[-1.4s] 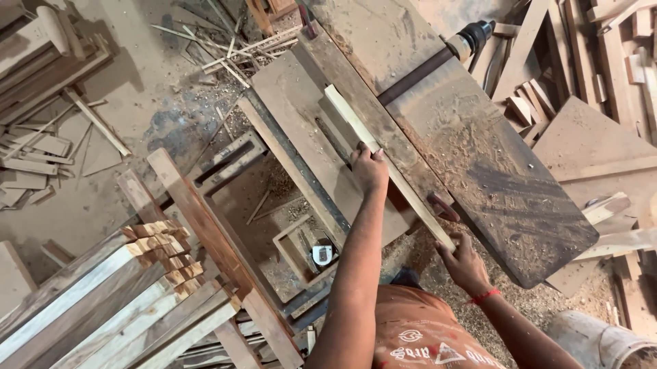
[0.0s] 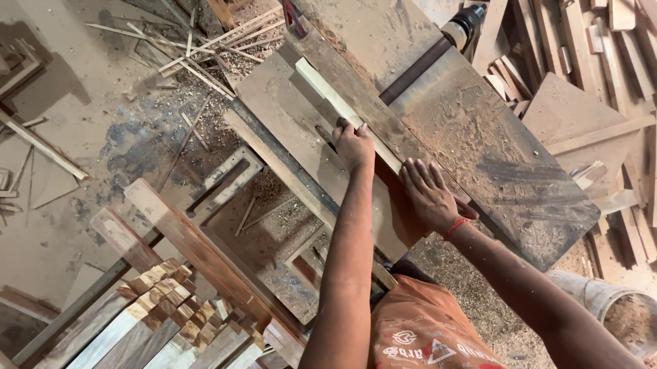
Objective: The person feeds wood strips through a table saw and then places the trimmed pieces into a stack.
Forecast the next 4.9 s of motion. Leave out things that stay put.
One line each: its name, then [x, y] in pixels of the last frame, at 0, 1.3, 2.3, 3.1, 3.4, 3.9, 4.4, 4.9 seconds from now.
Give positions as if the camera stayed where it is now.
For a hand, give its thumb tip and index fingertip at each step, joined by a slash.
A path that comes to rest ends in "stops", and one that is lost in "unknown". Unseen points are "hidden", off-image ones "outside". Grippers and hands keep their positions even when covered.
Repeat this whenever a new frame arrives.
pale wood strip: [361, 133] [344, 89] [350, 101] [343, 92] [343, 92] [339, 86] [321, 74] [319, 61]
left hand: [364, 125]/[351, 123] [346, 81]/[333, 81] [330, 311]/[314, 301] [341, 310]/[318, 303] [342, 311]/[318, 305] [339, 308]/[317, 301] [287, 148]/[269, 141] outside/[266, 1]
right hand: [416, 190]/[404, 167] [380, 143]/[377, 115] [356, 117]/[348, 90] [347, 107]/[339, 78] [345, 103]/[338, 76] [344, 101]/[335, 74] [338, 101]/[328, 72] [329, 81]/[313, 55]

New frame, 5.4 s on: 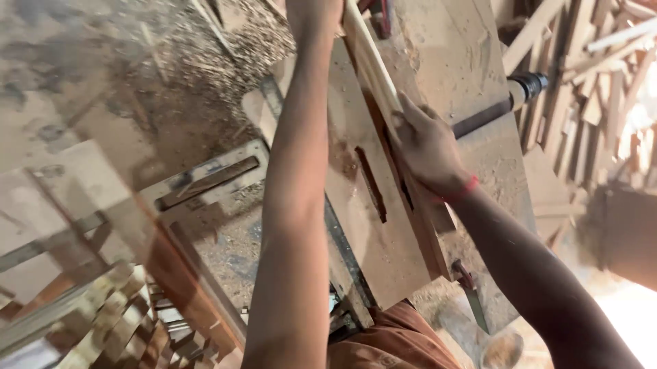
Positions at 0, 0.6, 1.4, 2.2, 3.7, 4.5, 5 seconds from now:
pale wood strip: [384, 92] [262, 361] outside outside [202, 350] hidden hidden
pale yellowish wood strip: outside outside outside outside hidden outside [259, 349]
left hand: outside outside/[230, 343] outside outside [208, 346]/[201, 352] outside outside
right hand: [399, 120]/[399, 90] [303, 351]/[266, 328] outside outside unknown

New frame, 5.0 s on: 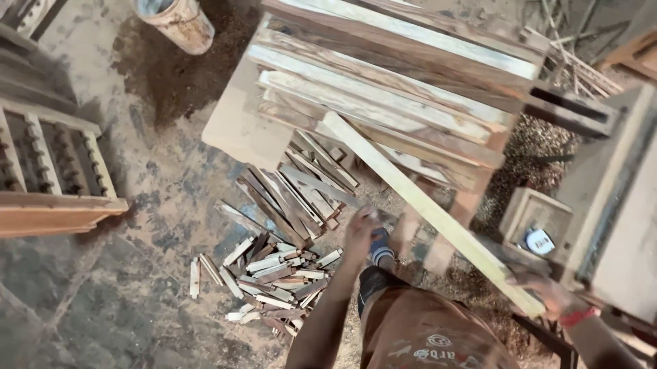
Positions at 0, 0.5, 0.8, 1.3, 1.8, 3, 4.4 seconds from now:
pale yellowish wood strip: [431, 212] [550, 337] outside outside outside [630, 317] outside
left hand: [373, 218]/[369, 208] [560, 333]/[548, 326] outside outside [605, 365]/[608, 328] [653, 295]/[653, 266] outside
right hand: [505, 282]/[499, 264] outside outside outside outside outside outside

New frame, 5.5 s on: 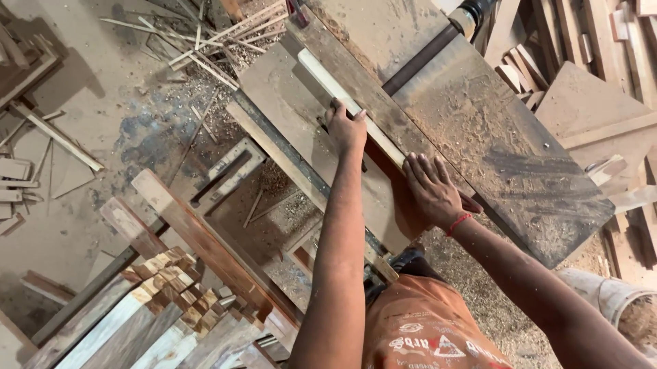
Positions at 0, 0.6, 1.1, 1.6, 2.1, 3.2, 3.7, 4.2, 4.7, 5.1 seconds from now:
pale yellowish wood strip: [368, 124] [350, 103] [346, 96] [342, 92] [344, 100] [348, 104] [346, 100] [337, 94] [333, 88] [330, 85]
left hand: [364, 110]/[337, 99] [345, 91]/[319, 79] [341, 82]/[315, 71] [320, 118]/[296, 104] [244, 246]/[212, 247] [246, 248]/[212, 253] stops
right hand: [420, 187]/[408, 161] [401, 167]/[391, 140] [391, 156]/[382, 129] [372, 148]/[370, 120] [371, 136]/[358, 107] [357, 120]/[347, 92] [354, 114]/[342, 87] [347, 107]/[336, 81] [340, 102]/[328, 76] [336, 99]/[326, 73]

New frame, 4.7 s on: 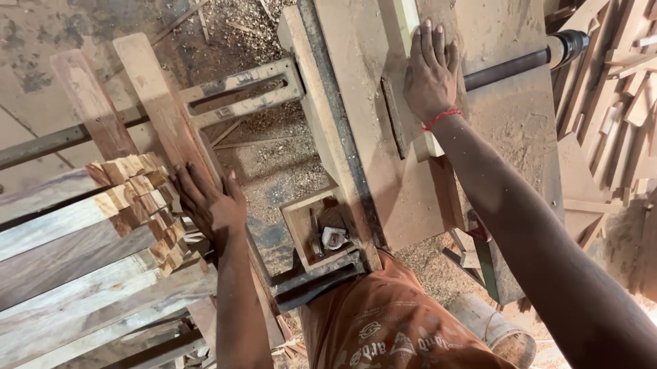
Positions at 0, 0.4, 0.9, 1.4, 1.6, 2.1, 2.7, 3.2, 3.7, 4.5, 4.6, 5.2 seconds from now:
pale yellowish wood strip: [416, 46] [416, 35] [415, 29] [416, 28] [414, 26] outside outside [538, 56] outside outside outside outside
left hand: [229, 175]/[186, 164] [230, 174]/[187, 164] [230, 175]/[187, 164] [231, 174]/[188, 164] [228, 175]/[189, 166] outside outside [370, 37]/[380, 11] [314, 349]/[310, 294] [292, 362]/[296, 359] [283, 360]/[288, 355] [241, 342]/[231, 346]
right hand: [412, 66]/[420, 29] [411, 60]/[419, 24] [411, 56]/[418, 20] [410, 54]/[419, 18] [409, 54]/[418, 19] [415, 56]/[421, 18] [411, 41]/[413, 8] [454, 103]/[415, 93] [370, 313]/[337, 281] [350, 366]/[338, 348] [354, 346]/[344, 329] [280, 336]/[264, 320]

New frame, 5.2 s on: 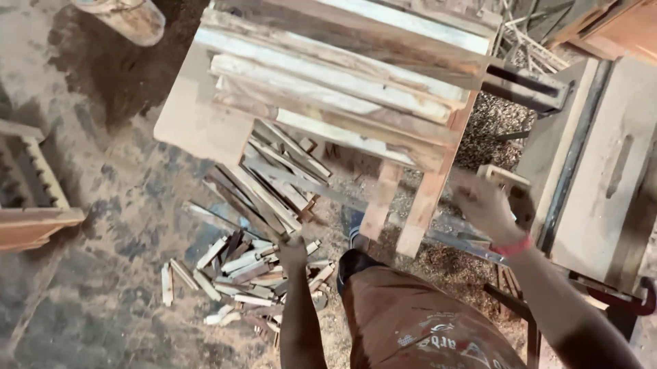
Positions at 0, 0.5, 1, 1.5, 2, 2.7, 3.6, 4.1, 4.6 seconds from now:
pale yellowish wood strip: [259, 213] [238, 233] [238, 233] [238, 233] [238, 233] hidden hidden hidden hidden
two-tone brown and cream wood strip: [334, 125] [361, 141] [404, 191] [485, 261] [510, 318] [525, 288] [517, 266] [531, 256] [540, 243]
left hand: [302, 236]/[283, 237] [328, 261]/[312, 259] [365, 179]/[365, 173] [528, 243]/[514, 226] [567, 327]/[550, 304] [559, 276]/[558, 249] [550, 253]/[551, 229] [566, 242]/[564, 216] [571, 228]/[567, 205]
right hand: [454, 197]/[447, 181] [424, 156]/[429, 135] [472, 277]/[460, 265] [500, 368]/[474, 342] outside outside/[495, 362] [497, 349]/[491, 342] [514, 339]/[510, 333] [523, 327]/[518, 321]

